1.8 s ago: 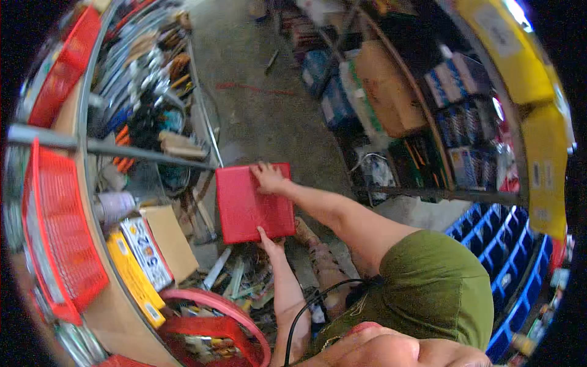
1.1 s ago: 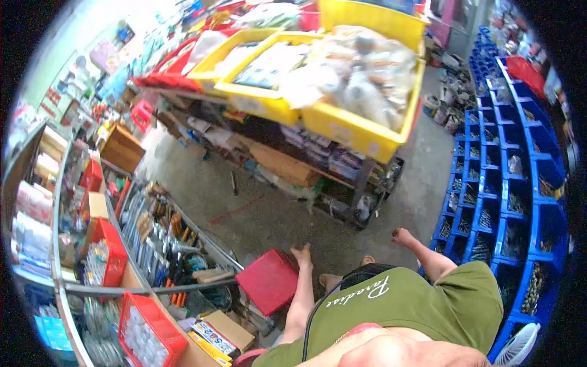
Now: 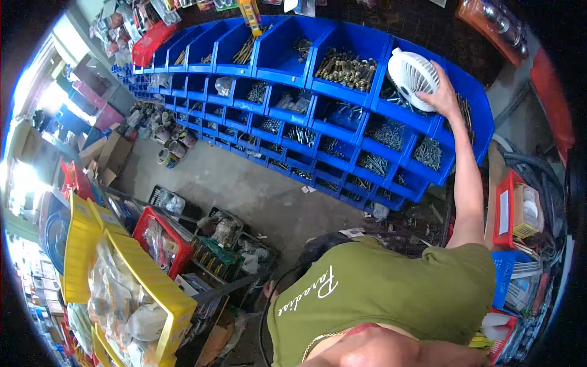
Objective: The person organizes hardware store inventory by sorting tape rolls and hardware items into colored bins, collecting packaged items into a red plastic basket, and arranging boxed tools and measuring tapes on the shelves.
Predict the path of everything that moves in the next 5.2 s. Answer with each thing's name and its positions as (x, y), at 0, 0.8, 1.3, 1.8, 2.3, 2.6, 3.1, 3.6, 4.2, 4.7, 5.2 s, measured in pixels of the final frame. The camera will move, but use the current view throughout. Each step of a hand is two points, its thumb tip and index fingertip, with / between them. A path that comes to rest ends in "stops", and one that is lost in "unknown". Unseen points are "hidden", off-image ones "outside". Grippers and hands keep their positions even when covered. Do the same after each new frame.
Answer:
small white fan: (415, 80) (418, 67) (414, 63) (400, 84) stops
orange-printed plastic bag of fittings: (108, 275) (108, 275) (108, 275) (108, 275) (116, 296) (88, 270) (106, 292) (101, 329) stops
bunch of blue printed product boxes: (128, 355) (128, 355) (128, 355) (128, 355) (128, 355) (128, 355) (128, 355) (128, 354) (128, 351) (119, 363) (79, 354)
left hand: (271, 282)/(270, 282) (277, 291)/(278, 291) (281, 312)/(281, 311) (232, 355)/(218, 351) (143, 356)/(119, 365) (142, 360)/(124, 362) outside outside outside outside/(93, 357) unknown
right hand: (420, 92)/(433, 60) (427, 56)/(421, 38) (414, 33)/(419, 22) (175, 252)/(147, 246) (110, 304)/(85, 296) (77, 278)/(78, 274) (103, 301)/(89, 292) (109, 333)/(102, 322) (107, 349)/(102, 334) (97, 366)/(90, 354) unknown

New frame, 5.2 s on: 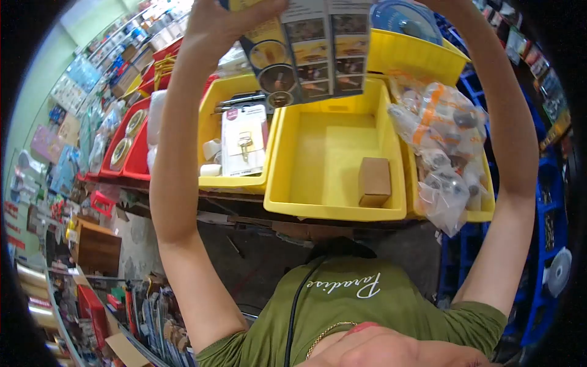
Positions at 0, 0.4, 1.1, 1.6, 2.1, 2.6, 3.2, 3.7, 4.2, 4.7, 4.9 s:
bunch of blue printed product boxes: (307, 41) (280, 20) (304, 28) (317, 46) (319, 53) (323, 48) stops
small brown cardboard box: (374, 181) (374, 181) (374, 181) (374, 181) (374, 181) (363, 181) (234, 39) (169, 116) (179, 144) stops
left hand: (281, 0)/outside outside (250, 1)/outside (195, 20)/outside (270, 48)/(278, 31) (230, 58)/(240, 22) (201, 164)/(190, 149) (194, 167)/(186, 157) (193, 168)/(187, 160) (200, 169)/(194, 159) (195, 165)/(194, 150)
right hand: outside outside outside (298, 27)/(296, 18) (326, 74)/(317, 58) (375, 191)/(353, 162) (251, 45)/(229, 17) (176, 118)/(173, 101) (173, 163)/(154, 153) (197, 107)/(184, 85) (303, 163)/(287, 126)

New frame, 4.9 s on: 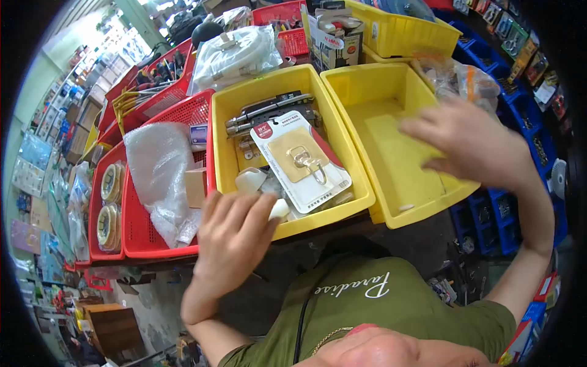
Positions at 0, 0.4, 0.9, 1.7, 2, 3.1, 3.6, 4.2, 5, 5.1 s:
orange-printed plastic bag of fittings: (472, 87) (472, 87) (472, 87) (483, 101) (494, 72) (475, 93) stops
packaged adhesive hook: (300, 161) (303, 160) (261, 133) (279, 161) stops
yellow plastic bin: (396, 142) (410, 137) (417, 139) (405, 144) stops
left hand: (273, 214)/(273, 193) (308, 178)/(319, 159) (255, 133)/(254, 118) (488, 107)/(486, 76) (492, 71)/(484, 47) (496, 112)/(494, 70) (197, 101)/(162, 66) (117, 240)/(104, 220) (109, 233)/(101, 219) (110, 235)/(102, 219)
right hand: (432, 166)/(411, 130) (432, 211)/(431, 186) (437, 218)/(435, 197) (496, 186)/(511, 161) (493, 186)/(510, 162) (491, 175)/(506, 160) (510, 187)/(529, 168) (138, 199)/(102, 193) (108, 195)/(109, 190) (107, 196)/(108, 190)

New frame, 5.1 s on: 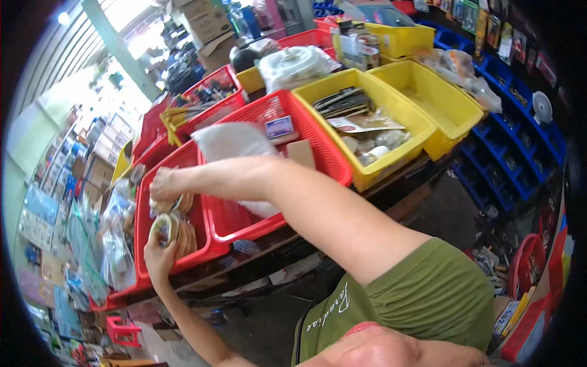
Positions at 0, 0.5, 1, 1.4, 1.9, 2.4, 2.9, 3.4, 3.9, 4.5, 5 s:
wrapped cream tape roll: (165, 195) (167, 193) (149, 185) (156, 190) (166, 140) (405, 48) (412, 97) (433, 100) (433, 100) hidden hidden
wrapped cream tape roll: (163, 231) (163, 233) (162, 234) (161, 229) (152, 228) (131, 211) (366, 40) (422, 89) (419, 91) (421, 101) (414, 97)
left hand: (173, 242)/(161, 225) (176, 240)/(163, 227) (179, 245)/(165, 234) (166, 243)/(156, 234) (156, 239)/(148, 234) (138, 221)/(127, 221) (372, 50)/(362, 37) (418, 86)/(415, 79) (417, 118)/(421, 101) (425, 114)/(418, 92) (238, 124)/(220, 107)
right hand: (166, 201)/(166, 196) (170, 196)/(166, 190) (156, 189)/(155, 181) (156, 191)/(158, 183) (162, 142)/(175, 133) (420, 53)/(418, 45) (421, 103)/(416, 100) (444, 88)/(442, 86) (449, 78)/(445, 72) (441, 91)/(433, 83) (419, 90)/(412, 82)

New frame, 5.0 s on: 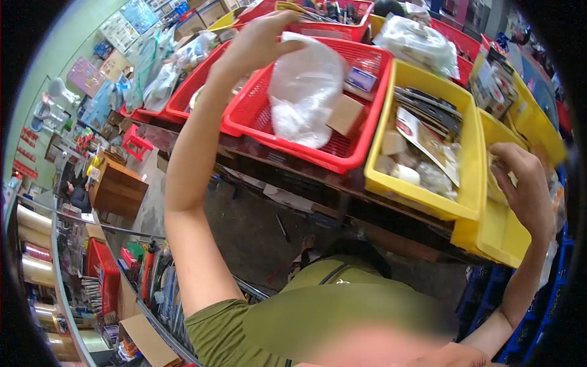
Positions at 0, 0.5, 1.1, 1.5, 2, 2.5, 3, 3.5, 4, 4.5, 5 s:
wrapped cream tape roll: hidden (228, 84) (241, 77) (228, 48) (439, 65) (501, 126) (521, 173) (529, 198) (529, 198) hidden hidden
wrapped cream tape roll: hidden (206, 97) (195, 91) (203, 82) (200, 67) (305, 24) (509, 119) (535, 184) (535, 170) (514, 170) (508, 171)
left hand: (303, 46)/(299, 22) (214, 111)/(216, 84) (216, 109)/(217, 91) (199, 91)/(203, 81) (195, 78)/(194, 67) (281, 40)/(281, 18) (462, 108)/(492, 96) (510, 176)/(525, 172) (517, 167)/(527, 161) (492, 206)/(518, 180) (466, 151)/(492, 125)
right hand: (497, 169)/(498, 154) (234, 87)/(235, 79) (219, 91)/(214, 75) (220, 49)/(228, 21) (464, 88)/(451, 32) (497, 140)/(492, 88) (516, 174)/(512, 142) (506, 197)/(508, 169) (527, 183)/(532, 160) (520, 193)/(525, 169) (519, 185)/(522, 167)

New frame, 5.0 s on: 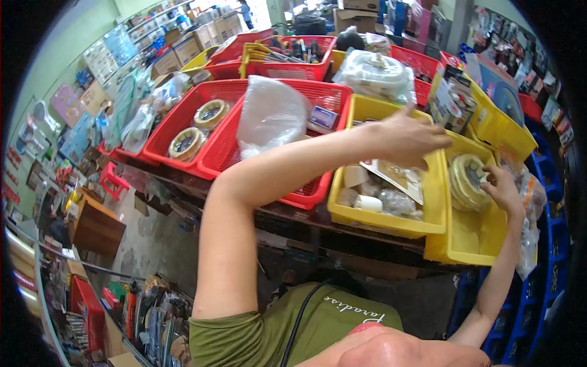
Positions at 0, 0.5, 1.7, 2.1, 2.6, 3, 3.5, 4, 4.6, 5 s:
wrapped cream tape roll: (211, 113) (211, 113) (209, 111) (210, 113) (211, 115) (212, 114) (210, 112) (194, 104) (403, 70) (483, 134)
wrapped cream tape roll: (186, 143) (184, 142) (185, 134) (185, 130) (176, 122) (175, 122) (169, 121) (164, 118) (192, 90) (368, 64)
left hand: (423, 170)/(447, 140) (189, 153)/(192, 132) (182, 140)/(182, 136) (177, 135)/(176, 131) (167, 133)/(166, 127) (168, 131)/(165, 126) (164, 130)/(161, 125) (160, 133)/(156, 124) (184, 107)/(178, 92) (349, 72)/(357, 52)
right hand: (484, 188)/(485, 171) (328, 104)/(321, 90) (213, 127)/(210, 120) (206, 130)/(209, 120) (209, 138)/(210, 123) (211, 137)/(211, 123) (204, 120)/(205, 112) (196, 108)/(197, 104) (426, 91)/(424, 85) (500, 157)/(501, 148)

